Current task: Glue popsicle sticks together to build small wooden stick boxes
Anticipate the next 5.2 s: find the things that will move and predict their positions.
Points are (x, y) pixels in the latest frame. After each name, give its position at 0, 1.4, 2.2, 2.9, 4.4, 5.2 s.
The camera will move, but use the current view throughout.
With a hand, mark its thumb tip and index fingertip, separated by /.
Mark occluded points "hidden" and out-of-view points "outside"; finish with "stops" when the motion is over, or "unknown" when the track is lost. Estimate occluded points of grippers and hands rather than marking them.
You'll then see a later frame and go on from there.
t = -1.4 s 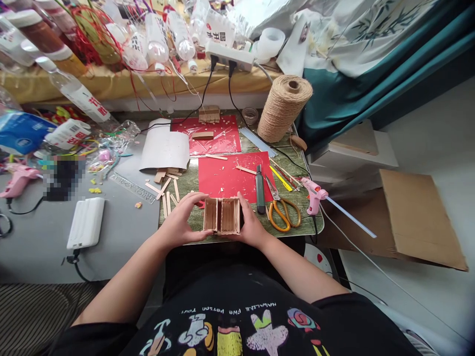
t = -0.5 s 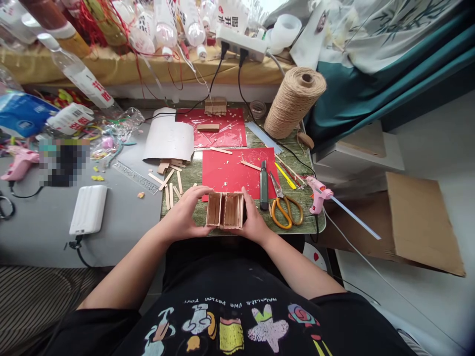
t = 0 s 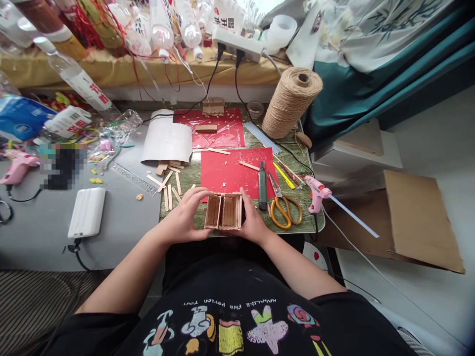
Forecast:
large divided popsicle-stick box: (215, 212) (201, 223) (201, 222) (198, 223) (108, 193) (116, 189)
small popsicle-stick box with knob: (232, 212) (214, 220) (212, 218) (210, 219) (254, 194) (258, 211)
left hand: (211, 227)/(213, 194) (211, 237)/(203, 201) (212, 237)/(204, 200) (212, 237)/(206, 199) (133, 202)/(84, 204) (172, 161)/(178, 151)
right hand: (224, 233)/(243, 189) (216, 243)/(208, 201) (217, 235)/(202, 200) (216, 235)/(197, 204) (276, 186)/(261, 185) (282, 192)/(255, 193)

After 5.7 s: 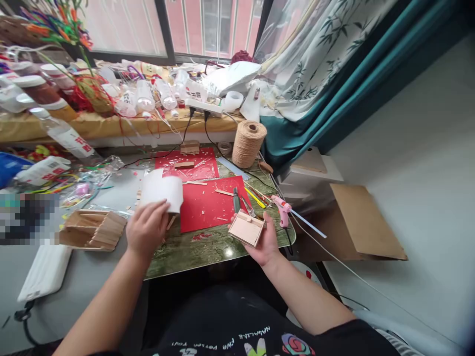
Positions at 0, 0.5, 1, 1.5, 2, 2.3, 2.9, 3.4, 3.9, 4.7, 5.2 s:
small popsicle-stick box with knob: (246, 228) (246, 220) (217, 216) (193, 211) (195, 210) (188, 209) (187, 207) (187, 204) (187, 202) (183, 206) (181, 209)
white sheet of sandpaper: (162, 192) (194, 217) (190, 217) (186, 221) stops
left hand: (168, 215)/(171, 203) (204, 245)/(211, 239) (209, 250)/(214, 236) (205, 249)/(210, 236) (204, 249)/(209, 237) (204, 249)/(208, 238) (203, 249)/(208, 238) (204, 248)/(210, 237) (201, 252)/(202, 236) (196, 247)/(199, 235) (195, 247)/(199, 235)
right hand: (264, 210)/(244, 211) (263, 205)/(248, 203) (225, 197)/(221, 200) (192, 204)/(193, 197) (195, 202)/(197, 196) (179, 200)/(187, 189) (189, 223)/(182, 192) (184, 220)/(187, 196) (181, 220)/(187, 195) (176, 220)/(184, 196) (175, 220)/(183, 197)

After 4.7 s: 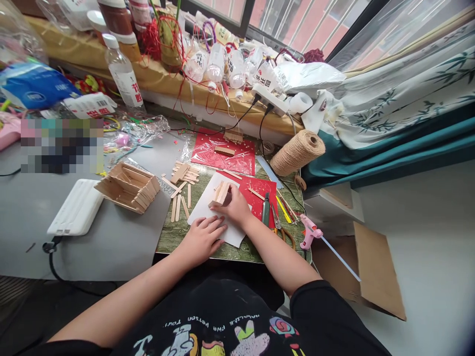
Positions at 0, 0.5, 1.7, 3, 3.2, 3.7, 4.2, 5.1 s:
small popsicle-stick box with knob: (221, 194) (219, 196) (227, 185) (223, 192) (220, 194) (220, 191) (222, 185) (238, 176)
right hand: (212, 205)/(224, 183) (211, 205)/(222, 184) (212, 202)/(226, 184) (213, 203)/(224, 184) (210, 203)/(221, 185) (209, 200)/(220, 182) (211, 199)/(222, 181) (237, 177)/(239, 171)

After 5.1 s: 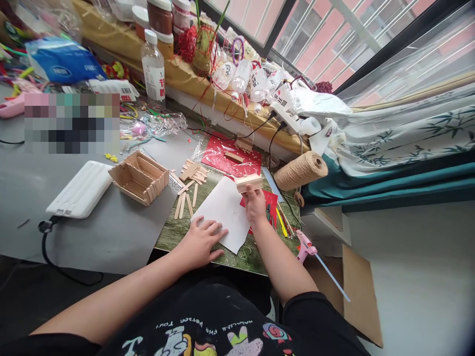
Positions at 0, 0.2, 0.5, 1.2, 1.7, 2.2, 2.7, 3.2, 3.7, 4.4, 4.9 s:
small popsicle-stick box with knob: (249, 183) (260, 183) (254, 187) (231, 197) (232, 193) (229, 193) stops
right hand: (248, 184)/(249, 178) (281, 182)/(255, 183) (267, 188)/(246, 182) (223, 209)/(231, 190) (224, 205)/(233, 186) stops

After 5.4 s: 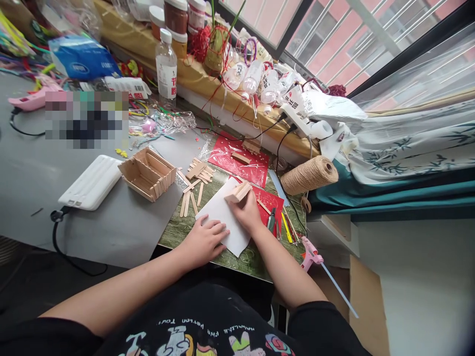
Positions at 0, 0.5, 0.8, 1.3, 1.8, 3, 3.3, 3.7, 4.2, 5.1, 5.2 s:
small popsicle-stick box with knob: (239, 193) (239, 194) (232, 200) (236, 201) (237, 201) (235, 201) (235, 199) (256, 193) (270, 203) (275, 219) (273, 219)
left hand: (226, 245)/(230, 233) (226, 245)/(230, 234) (226, 245)/(231, 233) (226, 244)/(231, 233) (226, 244)/(231, 233) (226, 245)/(231, 233) (226, 245)/(231, 233) (227, 244)/(232, 233) (225, 241)/(236, 229) (247, 250)/(253, 219) (248, 252)/(252, 221)
right hand: (229, 204)/(241, 185) (230, 203)/(241, 188) (228, 205)/(239, 188) (229, 207)/(242, 189) (231, 206)/(242, 189) (229, 210)/(241, 191) (230, 208)/(242, 190) (255, 200)/(252, 188) (289, 208)/(266, 209) (270, 231)/(273, 212) (268, 230)/(274, 210)

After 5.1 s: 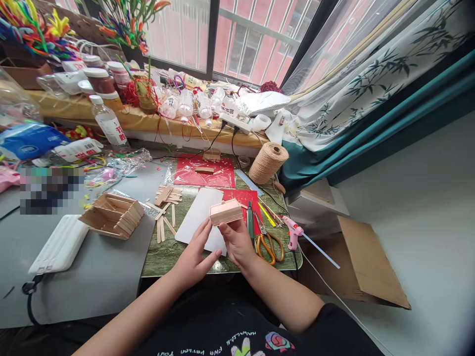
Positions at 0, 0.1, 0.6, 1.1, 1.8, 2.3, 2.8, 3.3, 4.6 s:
small popsicle-stick box with knob: (226, 213) (226, 213) (210, 223) (211, 231) (207, 226) (208, 227) (204, 223) (202, 224) (189, 226)
left hand: (217, 249)/(212, 220) (218, 250)/(214, 222) (208, 231)/(211, 219) (213, 254)/(206, 217) (197, 233)/(206, 214) (199, 235)/(206, 214) (196, 234)/(198, 210) (195, 234)/(197, 210) (199, 238)/(184, 211)
right hand: (221, 224)/(225, 207) (220, 224)/(227, 205) (212, 235)/(219, 207) (212, 266)/(220, 209) (209, 247)/(211, 228) (212, 245)/(214, 249) (236, 223)/(233, 224) (236, 216)/(233, 212) (267, 216)/(261, 209)

